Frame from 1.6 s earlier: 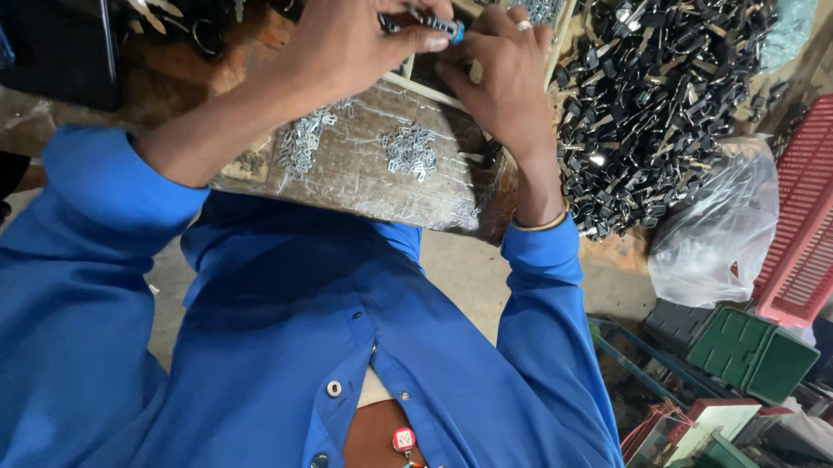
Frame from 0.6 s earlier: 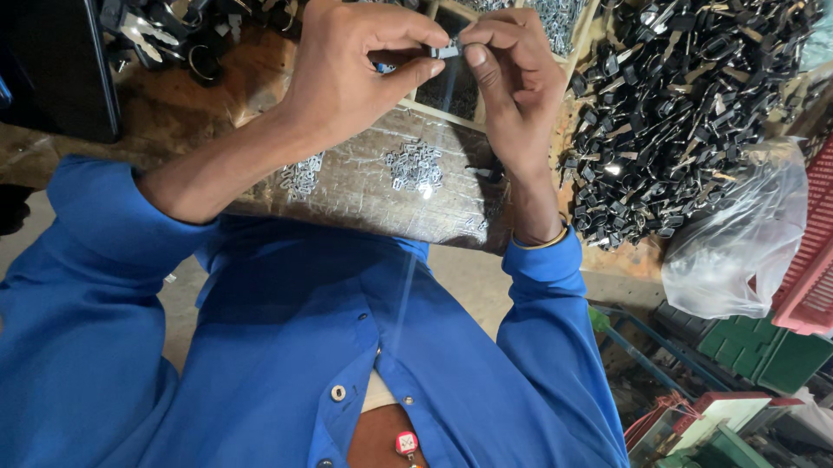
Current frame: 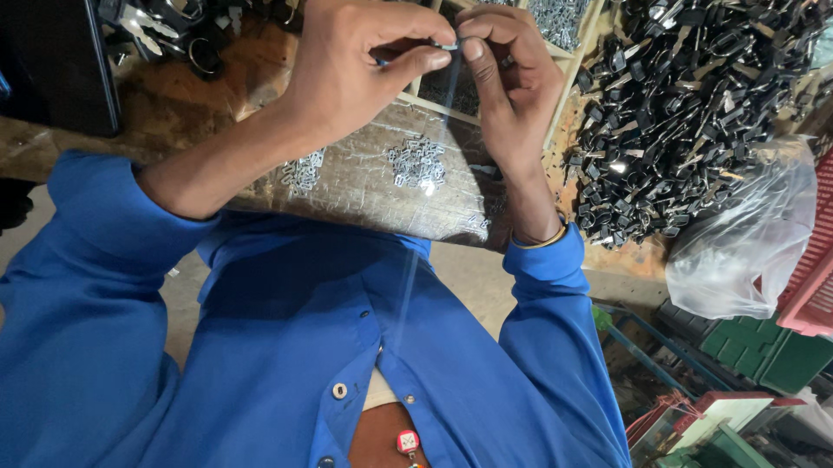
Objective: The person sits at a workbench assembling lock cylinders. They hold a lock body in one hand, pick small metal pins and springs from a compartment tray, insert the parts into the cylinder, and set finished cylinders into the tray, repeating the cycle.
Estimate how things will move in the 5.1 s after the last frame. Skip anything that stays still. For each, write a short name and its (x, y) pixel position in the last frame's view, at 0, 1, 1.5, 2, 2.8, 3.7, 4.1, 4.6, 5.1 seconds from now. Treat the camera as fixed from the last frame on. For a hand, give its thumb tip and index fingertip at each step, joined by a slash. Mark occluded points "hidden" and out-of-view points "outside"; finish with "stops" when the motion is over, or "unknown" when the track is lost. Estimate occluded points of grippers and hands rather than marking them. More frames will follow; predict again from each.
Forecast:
right hand: (469, 46)/(468, 33) (458, 64)/(470, 54) (467, 55)/(468, 35) (493, 53)/(499, 43) (480, 46)/(489, 38) (458, 49)/(463, 39) (453, 61)/(464, 46) (463, 62)/(463, 51) (476, 48)/(486, 42)

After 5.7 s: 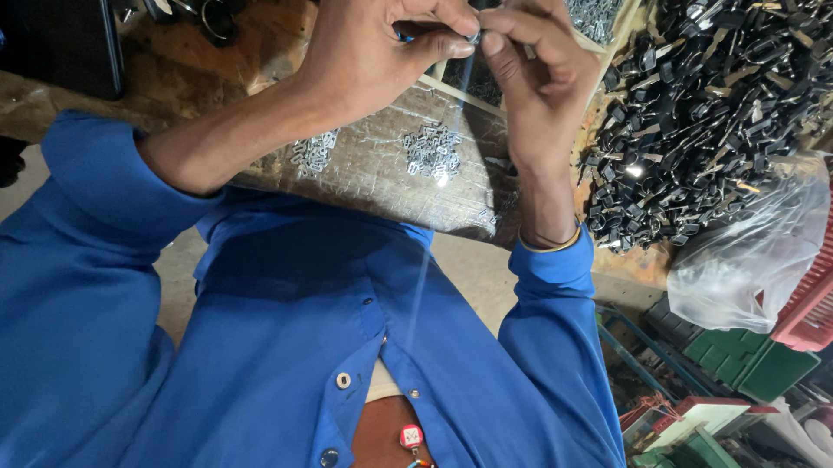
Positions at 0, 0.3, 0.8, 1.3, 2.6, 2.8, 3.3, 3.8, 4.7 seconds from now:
right hand: (484, 44)/(487, 25) (502, 38)/(502, 22) (501, 49)/(508, 36) (517, 22)/(526, 26) (518, 31)/(521, 18) (475, 57)/(487, 42) (486, 52)/(487, 24) (504, 39)/(508, 25) (501, 53)/(491, 28)

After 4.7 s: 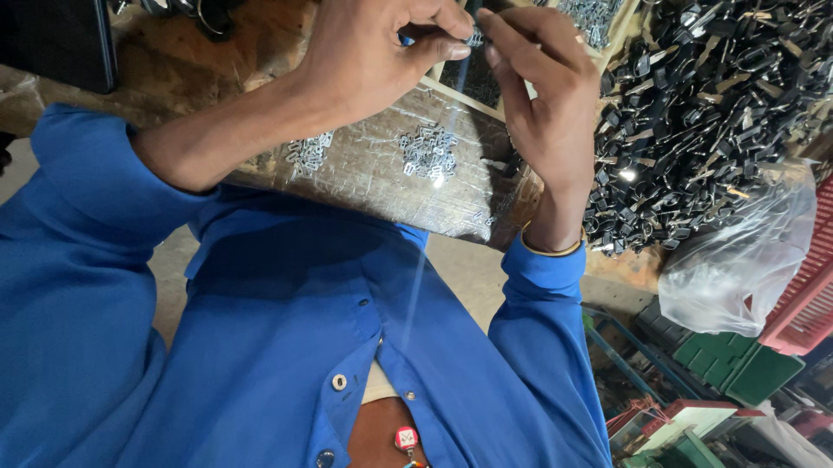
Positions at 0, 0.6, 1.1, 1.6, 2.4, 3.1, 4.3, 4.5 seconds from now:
small metal lock cylinder with blue cap: (475, 36) (480, 38) (401, 139) (341, 214) (380, 212) stops
right hand: (498, 55)/(489, 29) (588, 41)/(588, 8) (496, 186)/(509, 173) (382, 208)/(402, 191) (405, 231)/(409, 225) (431, 229)/(445, 211) (402, 230)/(407, 223) (393, 219)/(406, 212)

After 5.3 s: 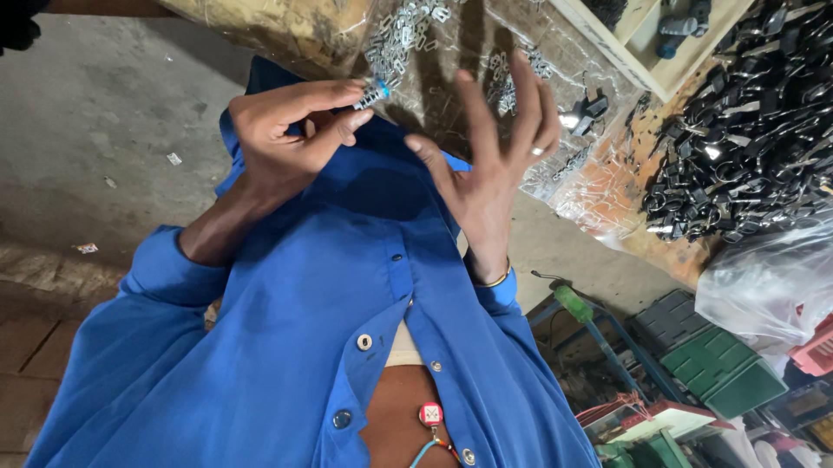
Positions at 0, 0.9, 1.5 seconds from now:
small metal lock cylinder with blue cap: (370, 96) (452, 136) (453, 134)
left hand: (359, 110)/(354, 95) (441, 149)/(442, 126) (433, 148)/(440, 131)
right hand: (411, 138)/(449, 99) (468, 154)/(473, 143) (453, 152)/(469, 143)

